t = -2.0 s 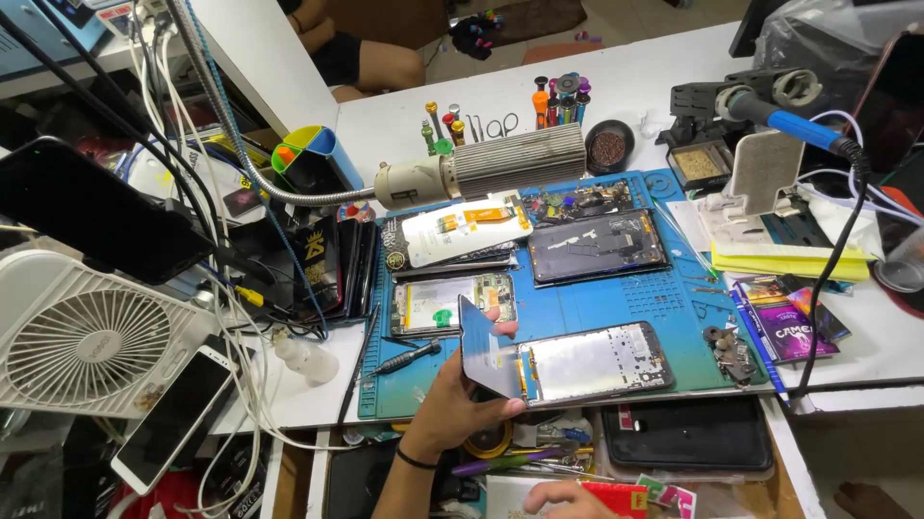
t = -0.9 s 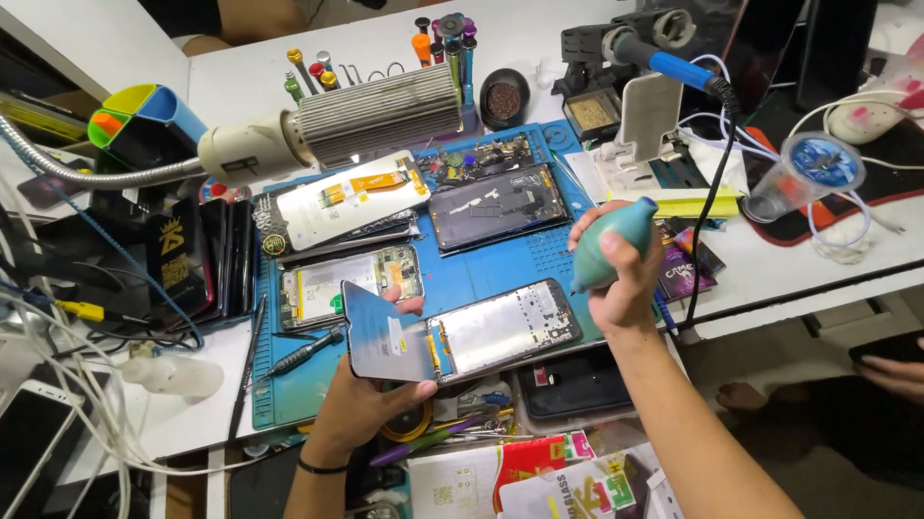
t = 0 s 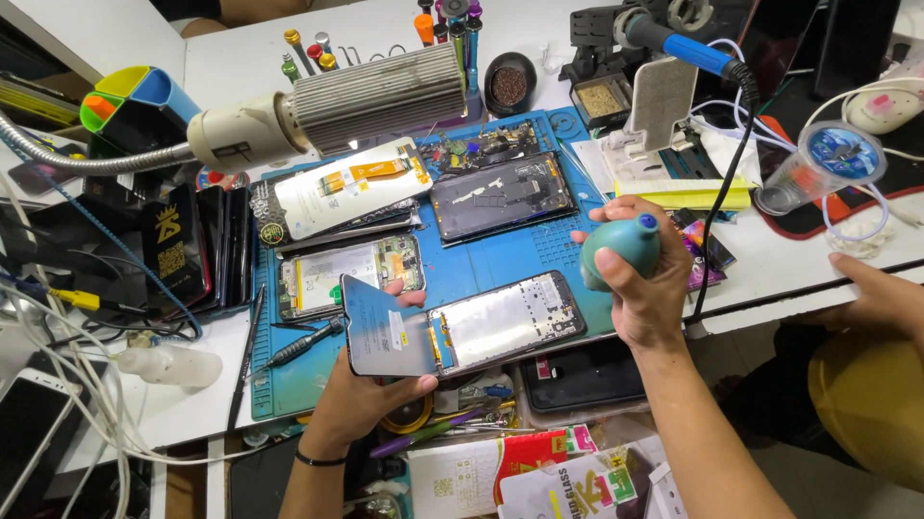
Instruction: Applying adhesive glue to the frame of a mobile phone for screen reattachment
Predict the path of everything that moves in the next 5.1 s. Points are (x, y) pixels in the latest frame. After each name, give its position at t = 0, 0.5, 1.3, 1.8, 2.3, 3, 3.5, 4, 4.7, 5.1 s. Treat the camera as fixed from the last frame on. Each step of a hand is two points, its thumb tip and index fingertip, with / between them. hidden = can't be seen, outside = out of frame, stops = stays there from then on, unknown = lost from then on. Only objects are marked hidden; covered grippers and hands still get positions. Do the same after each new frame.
teal rubber air blower bulb: (619, 251) (611, 263) (613, 268) (609, 274) (615, 269) (613, 267) stops
right hand: (600, 252)/(611, 222) (591, 250)/(602, 242) (605, 259)/(613, 245) (599, 255)/(610, 273) (608, 260)/(617, 245) (609, 258)/(616, 241) (608, 249)/(620, 277) (612, 258)/(620, 246) stops

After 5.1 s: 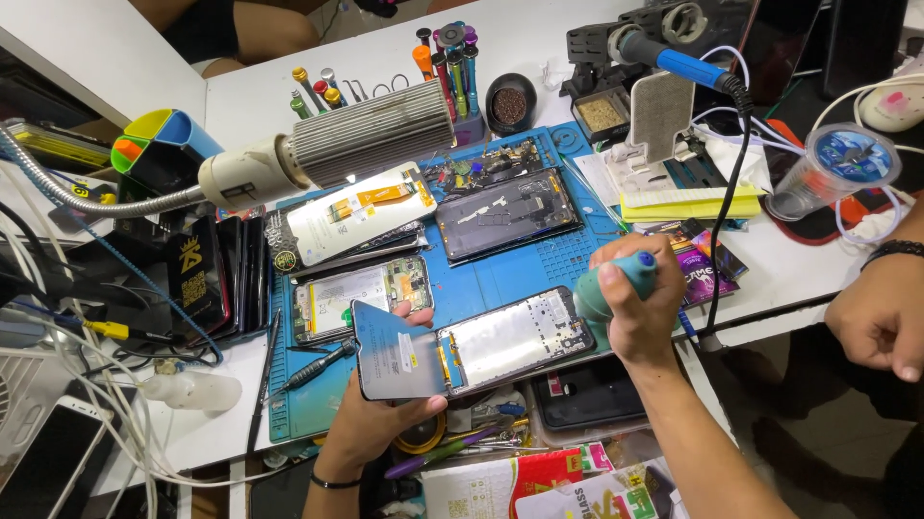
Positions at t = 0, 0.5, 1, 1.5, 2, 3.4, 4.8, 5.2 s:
teal rubber air blower bulb: (612, 285) (619, 287) (615, 288) (632, 288) (628, 286) (610, 291) stops
right hand: (605, 270)/(617, 265) (616, 265)/(636, 285) (610, 274)/(620, 264) (631, 263)/(642, 281) (627, 274)/(637, 256) (598, 278)/(618, 277) (601, 273)/(619, 264) (594, 279)/(612, 266)

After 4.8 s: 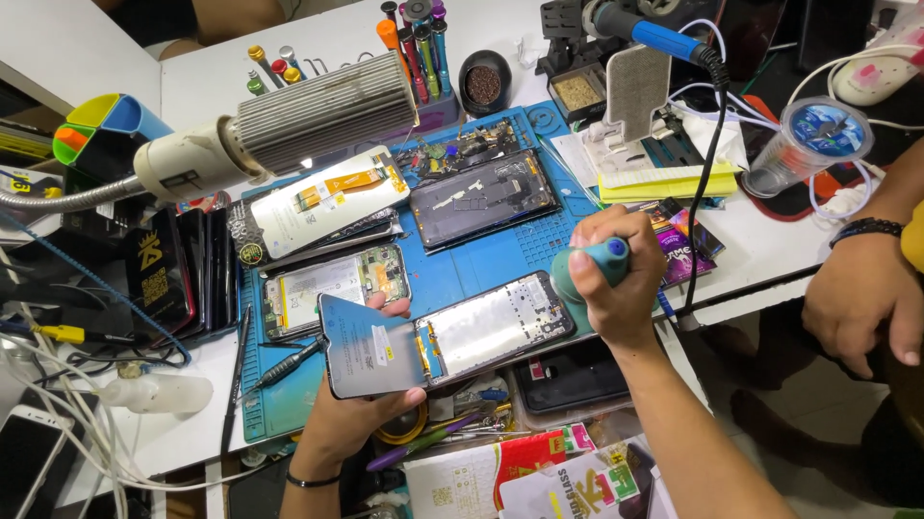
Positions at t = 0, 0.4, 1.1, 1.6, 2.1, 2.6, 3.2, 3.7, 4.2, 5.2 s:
teal rubber air blower bulb: (589, 268) (584, 272) (584, 271) (579, 271) (734, 368) (651, 272) (599, 254) (591, 264) stops
right hand: (576, 256)/(595, 246) (570, 262)/(588, 249) (573, 254)/(592, 253) (563, 255)/(585, 264) (828, 360)/(757, 337) (655, 262)/(664, 237) (585, 239)/(598, 228) (575, 256)/(584, 245) (571, 256)/(579, 238) (562, 252)/(581, 264)

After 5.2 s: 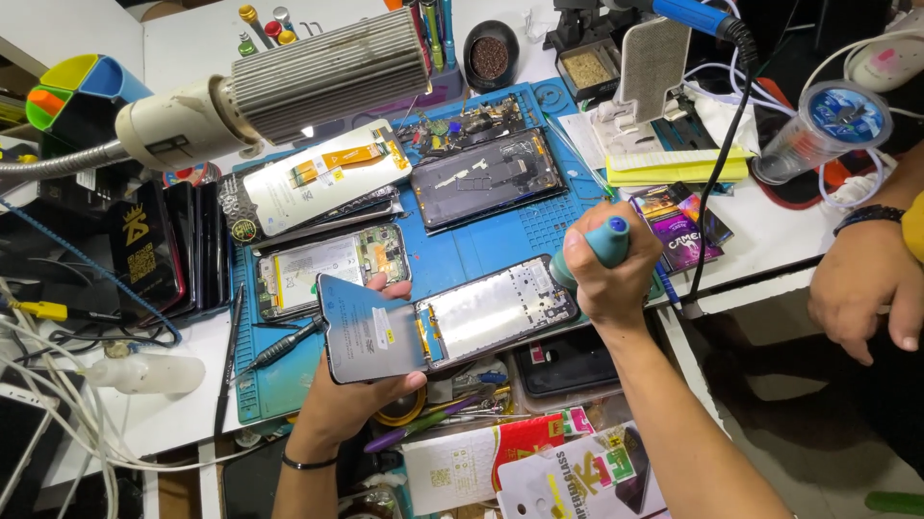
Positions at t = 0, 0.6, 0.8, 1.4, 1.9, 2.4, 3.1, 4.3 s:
right hand: (571, 235)/(589, 248) (585, 233)/(604, 253) (581, 239)/(591, 223) (582, 232)/(605, 257) (578, 232)/(604, 245) (580, 233)/(600, 232) (580, 231)/(603, 243) (568, 250)/(581, 235)

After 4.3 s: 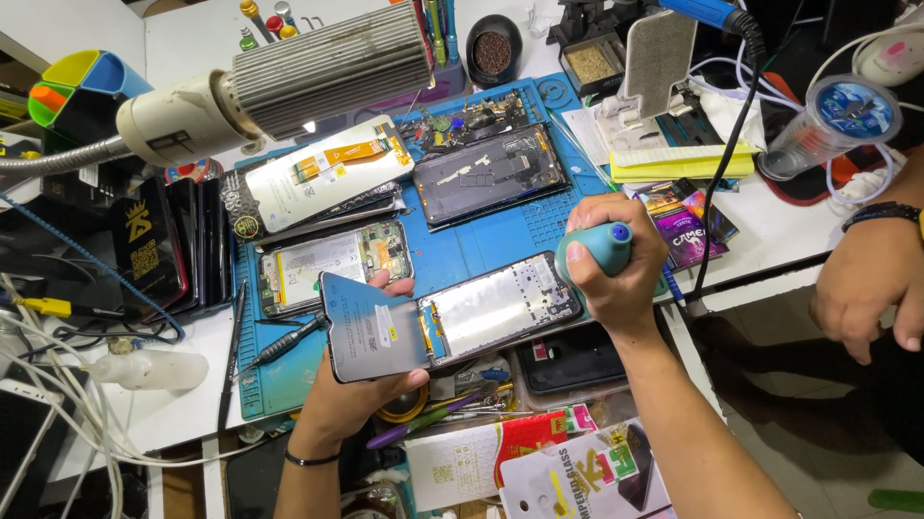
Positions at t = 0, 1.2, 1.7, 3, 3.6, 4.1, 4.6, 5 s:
teal rubber air blower bulb: (595, 251) (609, 252) (608, 251) (498, 503) (511, 487) stops
left hand: (424, 368)/(390, 276) (424, 370)/(392, 275) (422, 369)/(390, 274) (426, 377)/(408, 295) (426, 385)/(394, 285) (431, 386)/(401, 290) stops
right hand: (572, 246)/(585, 231) (595, 241)/(607, 227) (593, 241)/(607, 225) outside/(479, 481) (465, 307)/(474, 300) (425, 328)/(444, 308) (432, 329)/(443, 306) (467, 347)/(443, 329)

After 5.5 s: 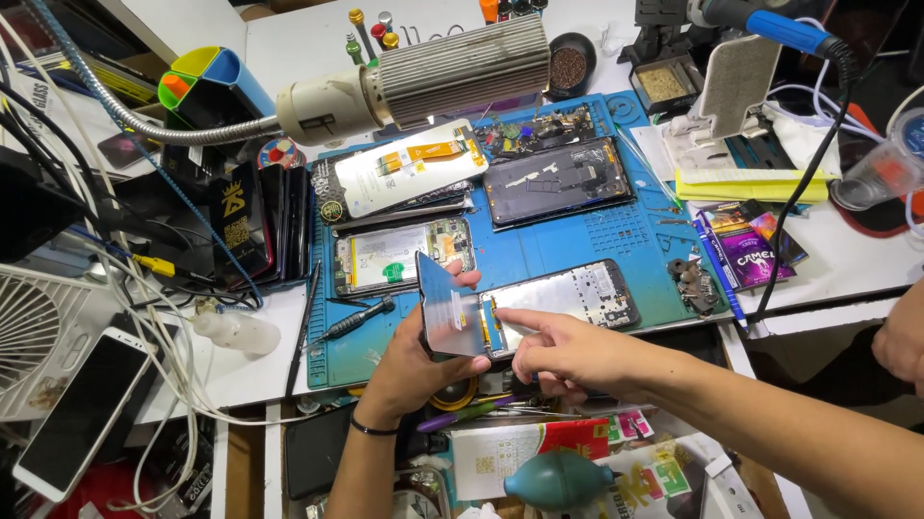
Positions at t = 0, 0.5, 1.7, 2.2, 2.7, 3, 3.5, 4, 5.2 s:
left hand: (493, 369)/(472, 279) (491, 366)/(468, 273) (492, 360)/(471, 274) (492, 363)/(470, 279) (488, 359)/(481, 312) (492, 359)/(486, 316) (494, 360)/(484, 292) (492, 364)/(470, 281) (491, 367)/(469, 278)
right hand: (525, 372)/(497, 316) (522, 373)/(495, 315) (519, 335)/(494, 318) (497, 326)/(497, 326) (509, 319)/(498, 323) (499, 325)/(498, 328) (500, 319)/(501, 329) (503, 330)/(508, 335) (501, 322)/(505, 325)

